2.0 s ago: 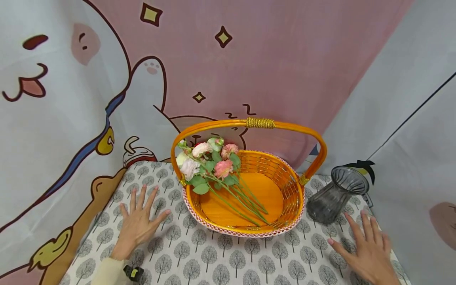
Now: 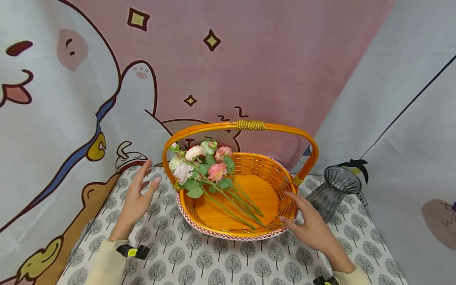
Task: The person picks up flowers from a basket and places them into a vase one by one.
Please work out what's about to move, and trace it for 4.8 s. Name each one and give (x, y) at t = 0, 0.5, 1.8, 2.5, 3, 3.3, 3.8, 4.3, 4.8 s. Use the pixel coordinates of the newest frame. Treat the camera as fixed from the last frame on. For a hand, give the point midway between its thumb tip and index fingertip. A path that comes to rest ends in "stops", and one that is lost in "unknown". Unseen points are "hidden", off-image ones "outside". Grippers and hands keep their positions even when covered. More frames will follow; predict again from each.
left hand: (159, 169) (160, 157) (170, 151) (171, 150) (169, 149) stops
right hand: (287, 205) (278, 202) (269, 194) (265, 191) (260, 186) (258, 185) (251, 184) (249, 183) (246, 184)

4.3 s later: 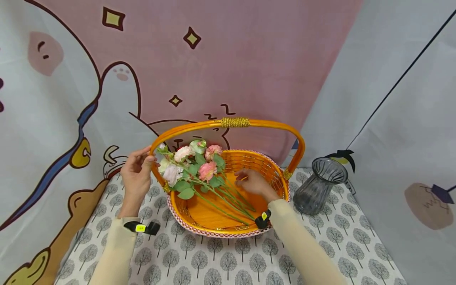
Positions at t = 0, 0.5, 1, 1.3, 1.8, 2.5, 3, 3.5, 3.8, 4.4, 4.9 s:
coral pink flower stem: (212, 171) (212, 171) (213, 172) (213, 172) (214, 172) (219, 170) (218, 168) (215, 167) (214, 166) (216, 169) (227, 176)
right hand: (240, 180) (237, 181) (235, 185) (236, 184) (237, 184) (242, 182) (243, 181) (242, 178) (242, 176) (248, 179) (260, 186)

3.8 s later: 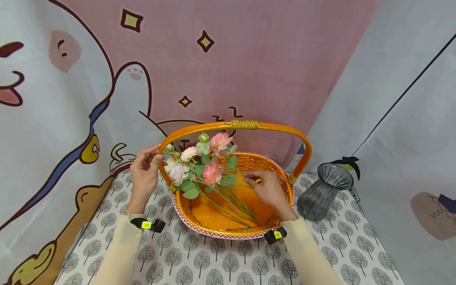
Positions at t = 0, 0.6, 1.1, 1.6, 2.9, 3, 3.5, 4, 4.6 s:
coral pink flower stem: (222, 166) (224, 170) (234, 177) (246, 180) (300, 170) (303, 170) (323, 160) (339, 149) (347, 133)
right hand: (248, 178) (255, 181) (266, 188) (277, 192) (318, 191) (321, 191) (332, 186) (342, 177) (352, 161)

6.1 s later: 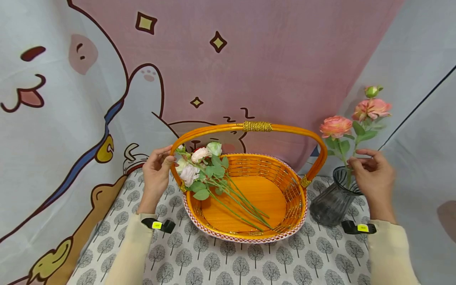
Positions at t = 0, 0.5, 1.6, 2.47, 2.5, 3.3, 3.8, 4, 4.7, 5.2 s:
coral pink flower stem: (353, 135) (348, 139) (351, 155) stops
right hand: (361, 155) (355, 157) (364, 174) (370, 177) (371, 177) (350, 179) (325, 182) (312, 183) (279, 190) (263, 190)

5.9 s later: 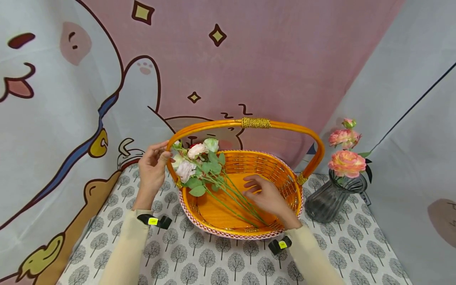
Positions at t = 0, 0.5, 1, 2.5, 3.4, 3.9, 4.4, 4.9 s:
pale pink flower stem with white bud: (195, 174) (195, 174) (195, 174) (195, 173) (205, 156) (211, 151) (221, 157) (232, 162)
right hand: (247, 187) (238, 190) (232, 193) (230, 188) (242, 174) (252, 172) (262, 180) (273, 188)

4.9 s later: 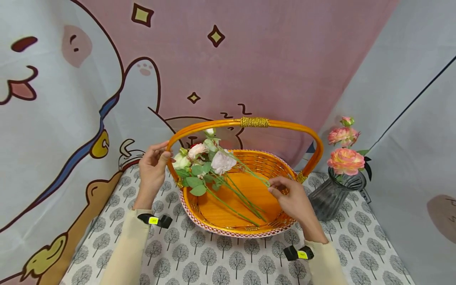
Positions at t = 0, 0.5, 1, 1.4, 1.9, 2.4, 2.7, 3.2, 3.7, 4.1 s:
pale pink flower stem with white bud: (232, 161) (241, 166) (252, 171) (260, 173) (282, 168) (303, 159) (314, 153) (336, 145) (355, 137) (357, 124)
right hand: (273, 187) (282, 195) (293, 200) (300, 202) (314, 202) (326, 199) (330, 196) (340, 192) (353, 184) (370, 171)

